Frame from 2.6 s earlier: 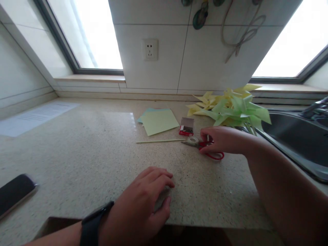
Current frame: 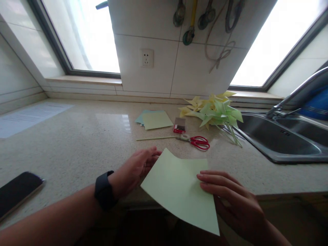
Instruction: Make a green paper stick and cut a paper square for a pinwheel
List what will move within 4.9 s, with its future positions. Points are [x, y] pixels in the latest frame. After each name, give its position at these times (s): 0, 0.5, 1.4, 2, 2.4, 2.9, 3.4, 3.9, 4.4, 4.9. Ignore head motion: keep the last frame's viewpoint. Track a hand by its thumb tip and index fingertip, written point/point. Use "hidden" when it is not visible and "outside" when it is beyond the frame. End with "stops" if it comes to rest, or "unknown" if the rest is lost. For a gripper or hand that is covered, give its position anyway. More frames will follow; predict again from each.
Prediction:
light green paper square: [183, 188] [171, 176] [167, 161] [170, 161] [169, 163] stops
left hand: [159, 147]/[167, 155] [167, 161]/[170, 159] [168, 164]/[169, 154] [168, 164]/[170, 160] [164, 160]/[164, 164] [164, 162]/[162, 165] [162, 163]/[161, 160] stops
right hand: [214, 194]/[202, 189] [198, 181]/[194, 180] [171, 152]/[171, 148] [163, 152]/[167, 154] [165, 156]/[170, 159] [165, 158]/[170, 162] [166, 158]/[171, 163] stops

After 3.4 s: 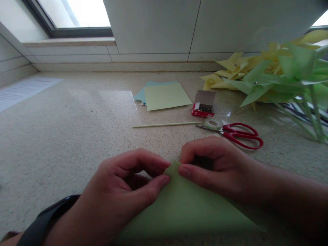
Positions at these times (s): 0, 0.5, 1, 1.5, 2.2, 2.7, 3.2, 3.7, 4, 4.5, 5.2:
left hand: [169, 182]/[167, 173] [170, 182]/[168, 171] [171, 180]/[169, 172] [171, 180]/[169, 173] [173, 178]/[171, 172] [174, 180]/[170, 174] [170, 181]/[168, 171] [168, 179]/[168, 168] stops
right hand: [177, 174]/[188, 182] [177, 174]/[187, 181] [177, 179]/[188, 182] [177, 179]/[187, 182] [177, 179]/[187, 183] [176, 179]/[186, 181] [176, 175]/[181, 174] [178, 170]/[181, 164] stops

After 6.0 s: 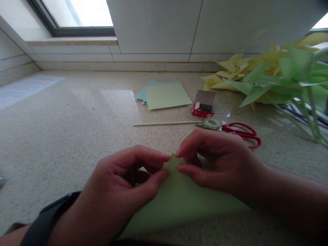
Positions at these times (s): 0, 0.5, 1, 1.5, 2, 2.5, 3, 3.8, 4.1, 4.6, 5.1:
light green paper square: [178, 198] [178, 200] [181, 209] [180, 201] [180, 202] [188, 218] [188, 224] [194, 234] [195, 233] [196, 229] [194, 230]
left hand: [170, 174]/[171, 164] [170, 172]/[170, 164] [173, 175]/[171, 180] [167, 166]/[162, 176] [162, 165]/[157, 173] [161, 176]/[157, 181] [162, 179]/[156, 184] [164, 184]/[158, 191] [165, 190]/[158, 194] [165, 189]/[156, 193] [164, 184]/[156, 191]
right hand: [178, 169]/[180, 161] [177, 171]/[178, 163] [177, 180]/[176, 172] [190, 136]/[183, 144] unknown

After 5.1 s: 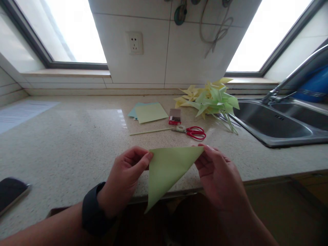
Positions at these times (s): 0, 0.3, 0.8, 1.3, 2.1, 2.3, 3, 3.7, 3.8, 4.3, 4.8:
light green paper square: [168, 168] [167, 166] [174, 163] [182, 166] [187, 168] [188, 169] [187, 170] [189, 173] stops
left hand: [154, 154]/[151, 159] [152, 151]/[150, 157] [155, 154]/[152, 159] [161, 157]/[161, 165] [163, 171]/[164, 158] [164, 171]/[165, 160] [163, 174]/[166, 161] [165, 176]/[166, 164] [165, 176]/[166, 164] [163, 176]/[166, 165] [160, 160]/[165, 162]
right hand: [203, 145]/[201, 147] [173, 161]/[168, 157] [174, 155]/[170, 153] [178, 156]/[175, 157] [185, 158]/[178, 156] [185, 159]/[179, 157] [184, 159]/[179, 159] [183, 161]/[179, 161] [184, 161]/[180, 161] [183, 161]/[180, 162] [183, 159]/[180, 159]

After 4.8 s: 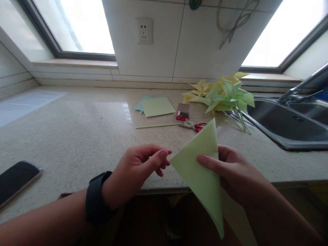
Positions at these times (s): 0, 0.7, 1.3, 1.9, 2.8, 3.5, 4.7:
light green paper square: [202, 169] [191, 160] [186, 158] [185, 156] [187, 157] [187, 156] [181, 153]
left hand: [170, 155]/[174, 157] [167, 156]/[165, 163] [166, 172]/[174, 168] [166, 174]/[175, 163] [166, 174]/[174, 166] [164, 171]/[173, 166] [156, 162]/[164, 155]
right hand: [194, 156]/[189, 156] [183, 151]/[180, 150] [180, 152]/[185, 153] [186, 152]/[184, 143] [198, 171]/[185, 151] [200, 171]/[186, 151] [195, 183]/[180, 147]

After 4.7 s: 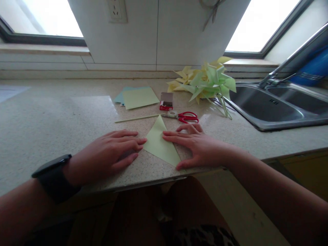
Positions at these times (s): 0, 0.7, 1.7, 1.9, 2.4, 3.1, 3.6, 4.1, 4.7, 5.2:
right hand: [176, 172]/[162, 137] [186, 175]/[165, 136] [165, 155]/[156, 130] [168, 160]/[157, 127] [177, 170]/[159, 123] [167, 140]/[161, 123] [166, 135]/[164, 131] [174, 159]/[166, 130] [183, 174]/[165, 129] [158, 139]/[155, 124]

